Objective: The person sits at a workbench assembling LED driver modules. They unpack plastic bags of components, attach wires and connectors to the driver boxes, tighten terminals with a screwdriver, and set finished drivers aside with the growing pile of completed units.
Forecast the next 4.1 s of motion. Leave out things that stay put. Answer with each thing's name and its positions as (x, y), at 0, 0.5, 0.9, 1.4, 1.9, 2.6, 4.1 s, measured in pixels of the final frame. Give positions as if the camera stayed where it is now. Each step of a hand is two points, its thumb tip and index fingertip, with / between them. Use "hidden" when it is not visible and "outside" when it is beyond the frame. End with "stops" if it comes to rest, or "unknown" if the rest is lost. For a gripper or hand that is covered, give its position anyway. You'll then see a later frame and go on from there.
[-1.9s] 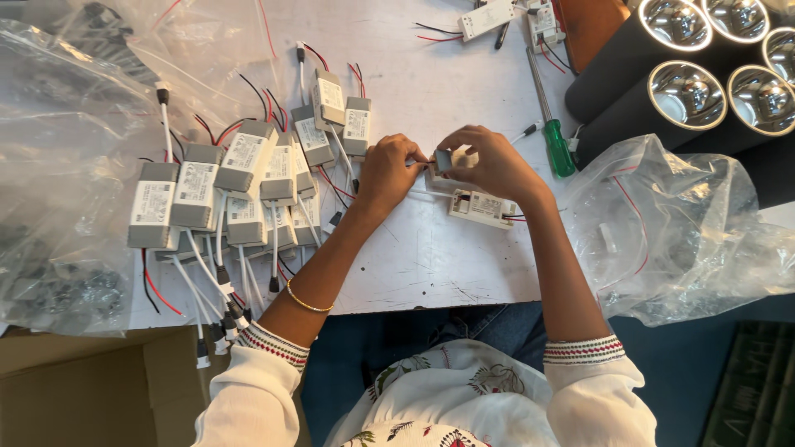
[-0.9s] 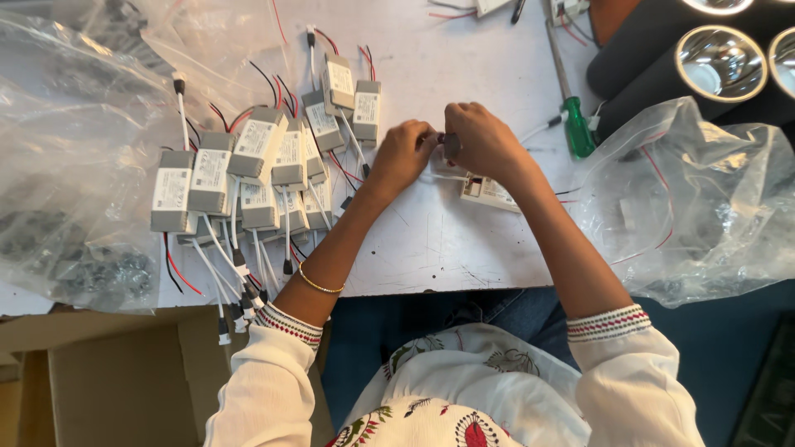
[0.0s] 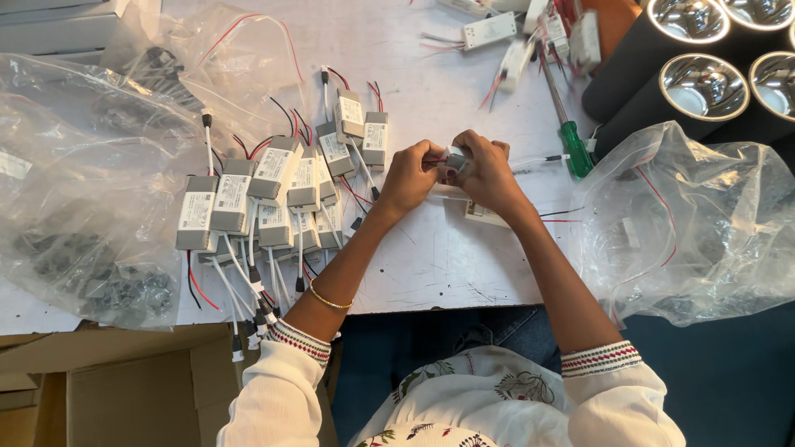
white LED driver with wires: (457, 164) (458, 162) (528, 29) (322, 139) stops
clear plastic zip bag: (683, 223) (683, 223) (683, 223) (683, 223) (683, 223) (682, 233) (540, 111)
bunch of grey plastic end caps: hidden hidden hidden hidden hidden (628, 236) (584, 155)
left hand: (450, 169)/(445, 155) (451, 166)/(444, 150) (436, 125)/(402, 98) (434, 139)/(434, 139) (357, 114)/(409, 113) (658, 350)/(655, 268) (565, 183)/(545, 159)
right hand: (447, 178)/(458, 150) (445, 175)/(462, 153) (497, 29)/(537, 39) (295, 91)/(320, 108) (554, 225)/(554, 204) (782, 261)/outside (681, 140)/(685, 139)

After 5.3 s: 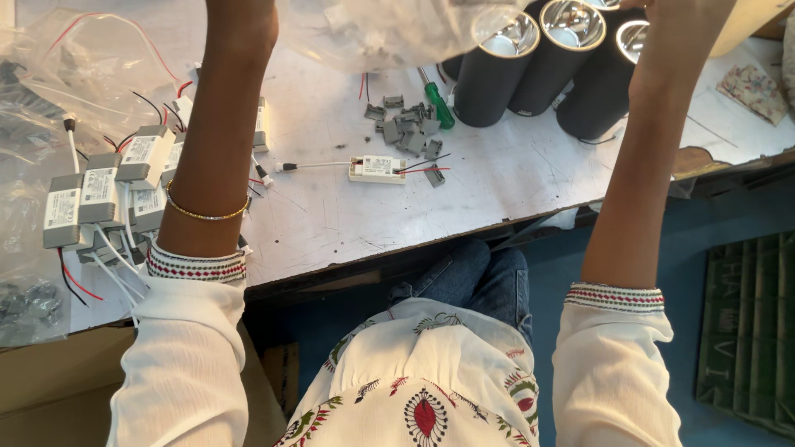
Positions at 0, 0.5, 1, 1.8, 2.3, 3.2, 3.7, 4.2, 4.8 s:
white LED driver with wires: (376, 169) (376, 169) (376, 169) (376, 169) (376, 169) (376, 169) (376, 169) (376, 169) (400, 160)
clear plastic zip bag: (391, 27) (362, 35) (331, 42) (217, 154) (255, 189) (327, 139) (267, 269) outside outside
grey plastic end cap: (434, 176) (434, 176) (434, 176) (434, 176) (434, 176) (434, 176) (434, 176) (434, 176) (447, 166)

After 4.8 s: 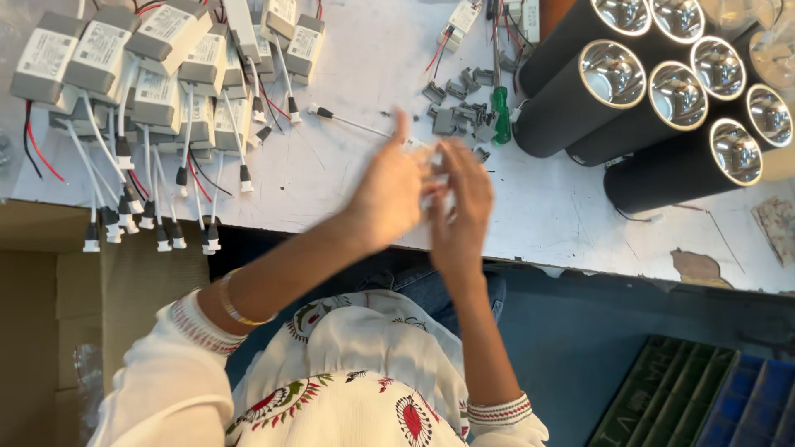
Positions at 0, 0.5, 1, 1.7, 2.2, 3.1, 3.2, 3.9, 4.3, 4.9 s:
white LED driver with wires: (429, 165) (414, 165) (414, 169) (418, 176) (417, 165) (416, 163) (416, 167) (430, 136) (426, 142) (434, 138)
grey plastic end cap: (476, 187) (483, 183) (497, 192) (419, 163) (404, 161) (404, 161) (405, 164) (423, 138) (421, 144) (428, 139)
left hand: (393, 115)/(452, 145) (387, 150)/(387, 146) (369, 169)/(369, 171) (379, 166)/(382, 170) (378, 163)/(379, 165) (378, 160)/(380, 164) (381, 160)/(381, 164) (409, 139)/(412, 125) (418, 147)/(416, 130) (425, 140)/(425, 100)
right hand: (438, 194)/(447, 158) (483, 196)/(497, 182) (494, 217)/(494, 189) (415, 177)/(414, 138) (401, 173)/(388, 139) (392, 171)/(396, 144) (394, 173)/(400, 145) (407, 146)/(429, 127) (404, 152)/(426, 136) (413, 139)/(435, 131)

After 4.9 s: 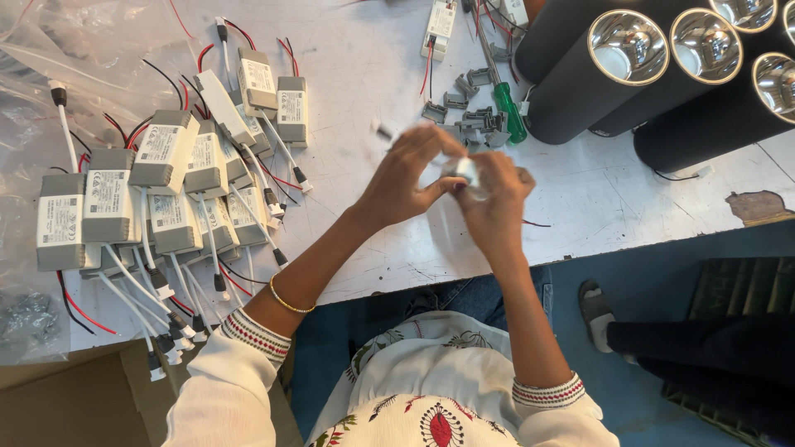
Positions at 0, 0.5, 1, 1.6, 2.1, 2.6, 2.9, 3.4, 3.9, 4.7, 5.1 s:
white LED driver with wires: (465, 171) (473, 213) (469, 214) (467, 210) (464, 209) (455, 208) (453, 208) (455, 206) (448, 200) (470, 192) (472, 195)
grey plastic end cap: (460, 175) (505, 210) (501, 215) (504, 215) (504, 215) hidden hidden hidden hidden hidden hidden
grey plastic end cap: hidden hidden (520, 170) (517, 177) (507, 188) (474, 206) (459, 210) (460, 209) (458, 207) (469, 190) (469, 193)
left hand: (461, 182)/(451, 142) (448, 206)/(443, 218) (448, 206)/(453, 199) (440, 208)/(438, 205) (440, 208)/(437, 206) (441, 208)/(437, 205) (443, 208)/(438, 207) (444, 211)/(438, 208) (440, 210)/(435, 208) (458, 199)/(456, 186) (460, 202)/(452, 189)
right hand: (445, 181)/(466, 167) (507, 199)/(516, 202) (496, 186)/(515, 152) (521, 197)/(519, 163) (509, 208)/(503, 169) (469, 226)/(467, 191) (457, 230)/(451, 195) (458, 228)/(452, 196) (457, 227)/(456, 201) (456, 205)/(474, 177) (450, 209)/(475, 179)

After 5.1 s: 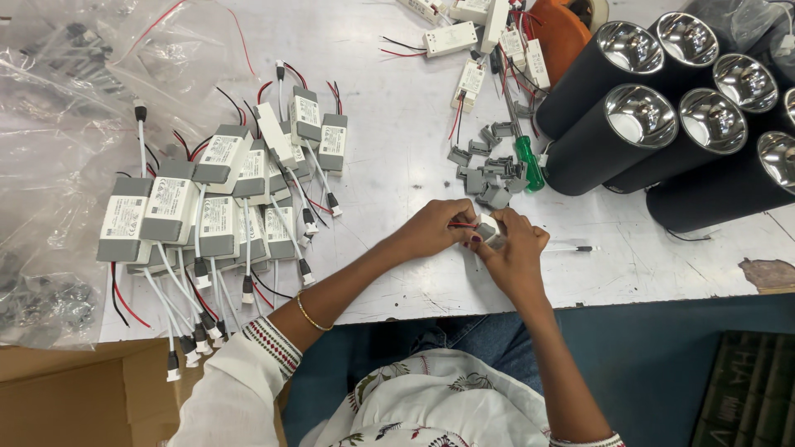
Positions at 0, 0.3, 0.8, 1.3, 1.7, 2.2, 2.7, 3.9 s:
white LED driver with wires: (489, 230) (485, 229) (489, 233) (522, 88) (317, 92) (346, 93) stops
white LED driver with wires: (468, 86) (468, 86) (468, 86) (468, 86) (468, 86) hidden hidden (585, 25)
white LED driver with wires: (450, 40) (450, 40) (450, 40) (450, 40) (450, 40) (450, 40) (452, 35) outside
left hand: (475, 239)/(468, 226) (480, 238)/(475, 223) (486, 238)/(479, 225) (472, 200)/(476, 216) (468, 222)/(471, 213) (466, 224)/(467, 234) (467, 223)/(467, 233) (468, 199)/(467, 207)
right hand: (465, 245)/(491, 219) (462, 246)/(485, 225) (469, 248)/(490, 227) (520, 88)/(506, 96) (297, 93)/(326, 114) (445, 74)/(452, 34) (423, 60)/(434, 11) outside

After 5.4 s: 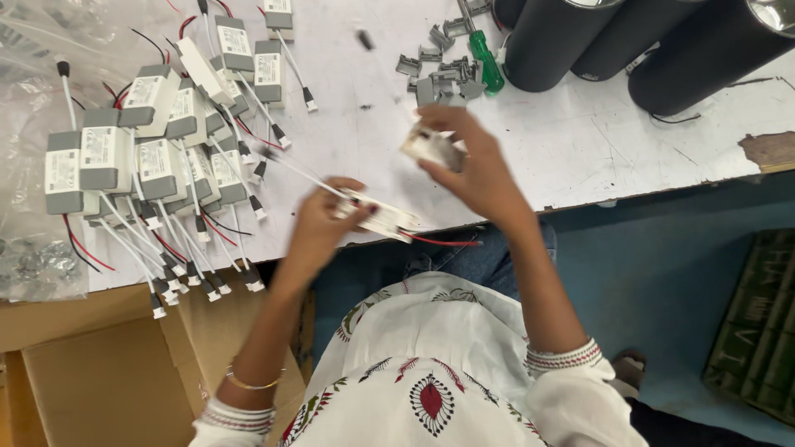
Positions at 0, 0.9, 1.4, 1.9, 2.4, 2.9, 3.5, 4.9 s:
white LED driver with wires: (379, 217) (406, 201) (402, 207) (393, 201) (378, 208) (365, 215) (371, 211) (348, 208)
white LED driver with wires: (432, 148) (397, 165) stops
grey plastic end cap: hidden (465, 105) (408, 202) (405, 200) hidden hidden hidden hidden
left hand: (369, 209)/(362, 189) (390, 217)/(378, 185) (382, 204)/(384, 196) (381, 204)/(384, 196) (359, 211)/(360, 201) (359, 215)/(356, 193) (347, 218)/(345, 198) (335, 214)/(344, 188)
right hand: (422, 169)/(423, 117) (456, 122)/(461, 85) (408, 221)/(398, 187) (405, 219)/(398, 183) (377, 216)/(377, 204) (371, 216)/(374, 197) (370, 227)/(373, 201) (375, 225)/(389, 213)

